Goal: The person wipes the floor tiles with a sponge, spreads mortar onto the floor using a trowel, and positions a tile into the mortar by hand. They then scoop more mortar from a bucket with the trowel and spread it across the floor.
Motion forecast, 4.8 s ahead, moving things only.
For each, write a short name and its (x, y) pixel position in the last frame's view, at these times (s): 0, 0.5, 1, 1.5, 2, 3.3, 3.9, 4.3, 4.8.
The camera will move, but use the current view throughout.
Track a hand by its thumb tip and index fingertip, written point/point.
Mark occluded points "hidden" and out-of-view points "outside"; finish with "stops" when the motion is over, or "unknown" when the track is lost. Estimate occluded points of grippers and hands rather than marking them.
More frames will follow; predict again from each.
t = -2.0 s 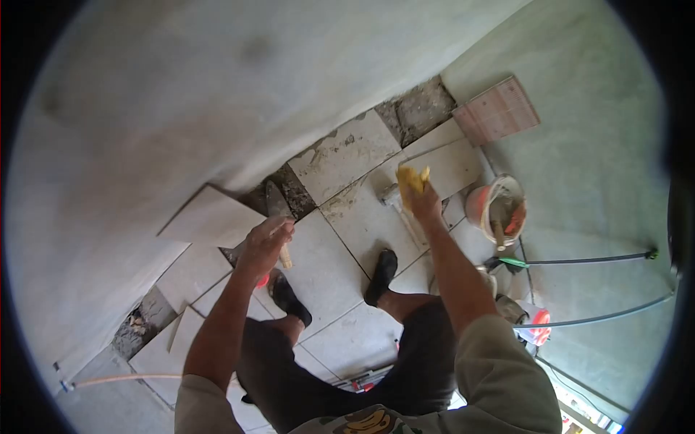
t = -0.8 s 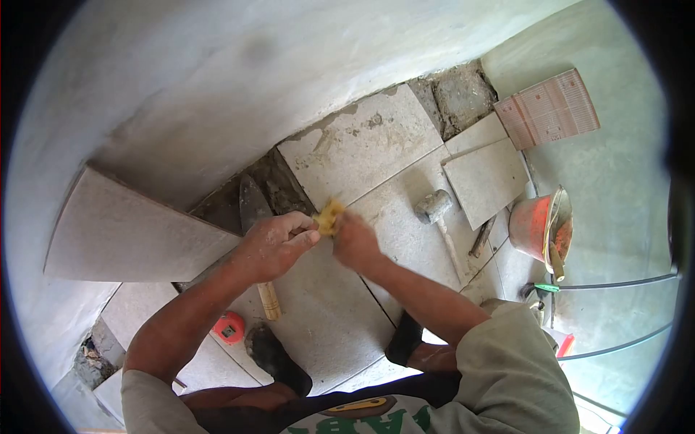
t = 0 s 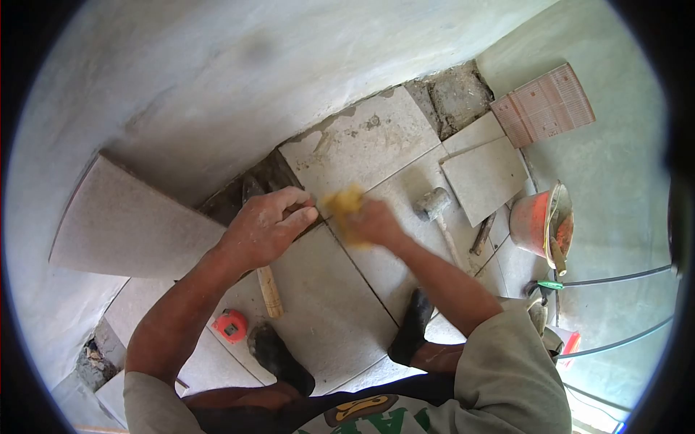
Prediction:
yellow sponge: (345, 209) (411, 95) (405, 85) (385, 93) (347, 109) (282, 157) (291, 186) (319, 172) (431, 108)
left hand: (314, 213)/(307, 204) (251, 267)/(244, 256) (237, 282)/(236, 278) (237, 290)/(238, 289) (240, 297)/(241, 292) (240, 310)/(243, 302) (250, 308)/(251, 299) (255, 297)/(254, 290) (258, 291)/(257, 288)
right hand: (345, 217)/(353, 209) (408, 107)/(423, 99) (402, 95)/(409, 88) (384, 107)/(389, 97) (346, 124)/(349, 115) (280, 161)/(283, 151) (295, 191)/(292, 179) (315, 173)/(317, 169) (427, 105)/(432, 103)

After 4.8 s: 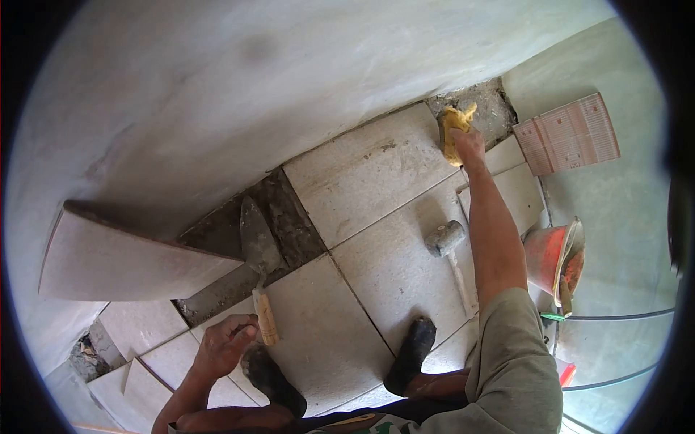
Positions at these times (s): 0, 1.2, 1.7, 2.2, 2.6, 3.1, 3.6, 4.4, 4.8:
yellow sponge: (454, 131) (429, 170) (423, 164) (372, 169) (433, 148) (374, 134) (290, 202) (358, 347) (358, 347)
left hand: (252, 330)/(252, 323) (254, 336)/(254, 327) (260, 330)/(259, 322) (277, 325)/(272, 316) (270, 325)/(266, 315) (257, 327)/(254, 318) (252, 339)/(250, 325) (258, 346)/(256, 329) (254, 345)/(250, 327)
right hand: (451, 129)/(455, 126) (436, 162)/(428, 158) (415, 176)/(446, 157) (378, 199)/(393, 166) (421, 166)/(451, 153) (368, 155)/(388, 130) (298, 231)/(304, 193) (264, 333)/(279, 315) (245, 326)/(248, 310)

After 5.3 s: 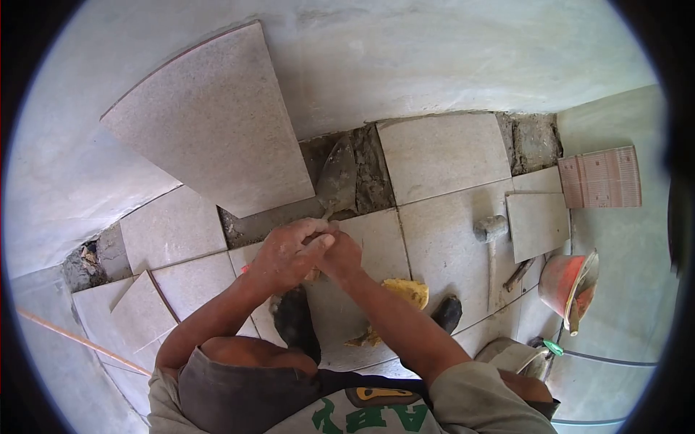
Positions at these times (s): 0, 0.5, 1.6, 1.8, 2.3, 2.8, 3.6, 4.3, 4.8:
wooden-handled trowel: (332, 204) (358, 208) (402, 204) (403, 216) (408, 236) (461, 211) (530, 148) (530, 156) (537, 191)
left hand: (331, 241)/(328, 229) (307, 219)/(305, 211) (318, 229)/(313, 223) (310, 230)/(307, 224) (306, 236)/(304, 227) (316, 235)/(312, 230) (332, 246)/(322, 245) (341, 241)/(328, 241) (341, 239)/(331, 239)
right hand: (311, 240)/(329, 232) (356, 233)/(370, 228) (415, 204)/(430, 226) (420, 217)/(436, 240) (425, 237)/(438, 262) (479, 226)/(490, 229) (537, 156)/(543, 169) (543, 171)/(542, 173) (545, 209)/(549, 211)

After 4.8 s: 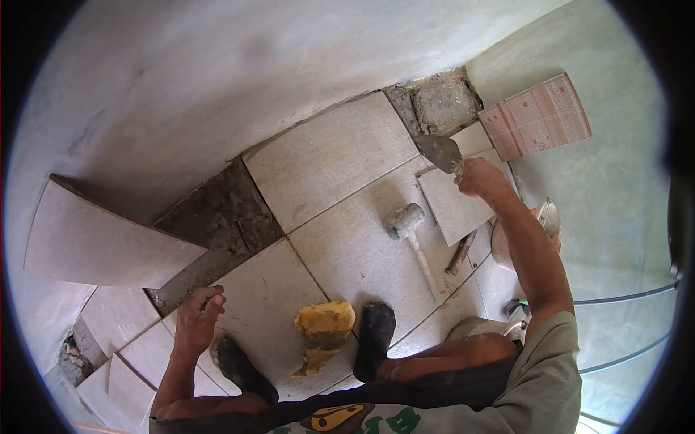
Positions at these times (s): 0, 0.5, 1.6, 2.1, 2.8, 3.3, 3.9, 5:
wooden-handled trowel: (450, 162) (453, 160) (424, 136) (431, 128) (436, 130) (357, 183) (269, 220) (247, 244)
left hand: (220, 297)/(219, 295) (221, 301)/(220, 296) (233, 295)/(229, 292) (230, 295)/(228, 293) (237, 295)/(234, 292) (225, 300)/(225, 295) (206, 306)/(211, 296) (202, 312)/(206, 302)
right hand: (463, 182)/(469, 181) (478, 180)/(474, 174) (430, 159)/(439, 156) (434, 150)/(444, 144) (437, 154)/(447, 150) (361, 217)/(373, 208) (264, 262)/(283, 231) (250, 275)/(264, 255)

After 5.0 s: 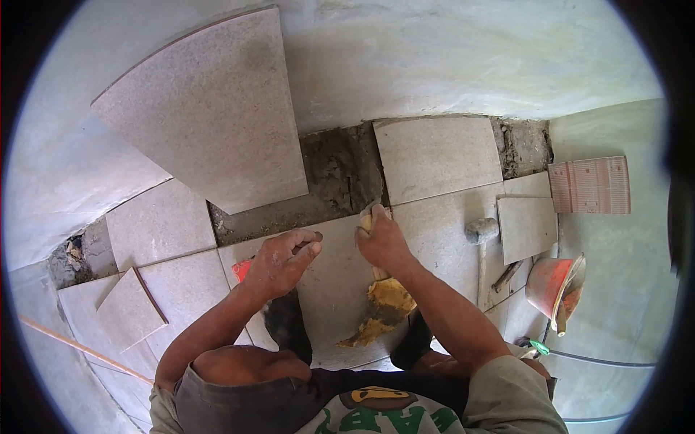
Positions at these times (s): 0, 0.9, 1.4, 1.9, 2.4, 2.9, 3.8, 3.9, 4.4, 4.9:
wooden-handled trowel: (367, 200) (364, 209) (353, 209) (364, 210) (361, 208) (359, 207) (339, 209) stops
left hand: (318, 247)/(315, 240) (291, 239)/(289, 235) (279, 244)/(275, 238) (284, 257)/(280, 246) (284, 256)/(280, 246) (289, 256)/(284, 246) (290, 256)/(288, 245) stops
right hand: (361, 229)/(377, 215) (354, 236)/(361, 224) (337, 241)/(351, 229) (344, 241)/(360, 226) (347, 242)/(361, 229) (347, 244)/(358, 229) (329, 243)/(343, 227) stops

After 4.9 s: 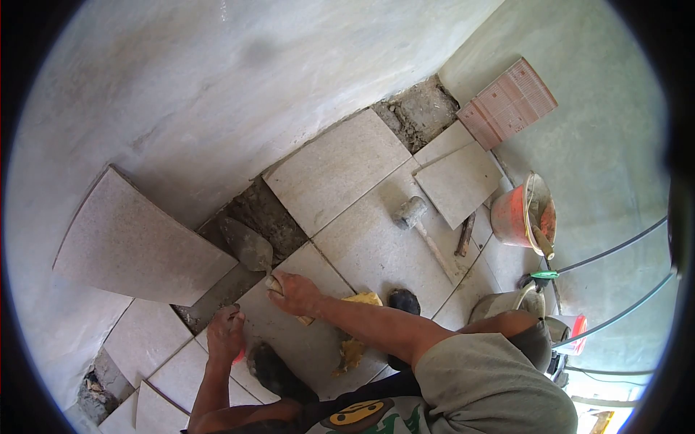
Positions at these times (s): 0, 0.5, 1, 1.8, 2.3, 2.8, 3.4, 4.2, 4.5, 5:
yellow sponge: (355, 331) (355, 331) (355, 331) (355, 331) (355, 331) (355, 331) (355, 331) (355, 331) (339, 332) (230, 368)
red tape measure: (239, 354) (239, 354) (239, 354) (239, 354) (239, 354) (229, 353) (222, 396) (212, 390) stops
left hand: (240, 316)/(236, 309) (241, 316)/(236, 309) (241, 317)/(236, 310) (152, 300)/(154, 307) (165, 312)/(170, 323) (165, 324)/(158, 322) (164, 411)/(165, 426) (168, 423)/outside (170, 424)/outside unknown
right hand: (269, 295)/(275, 277) (269, 292)/(275, 276) (264, 289)/(273, 276) (219, 247)/(225, 228) (231, 291)/(236, 282) (231, 366)/(200, 348) (229, 402)/(201, 388) (200, 353)/(187, 331) (314, 323)/(327, 299) (182, 342)/(181, 325)

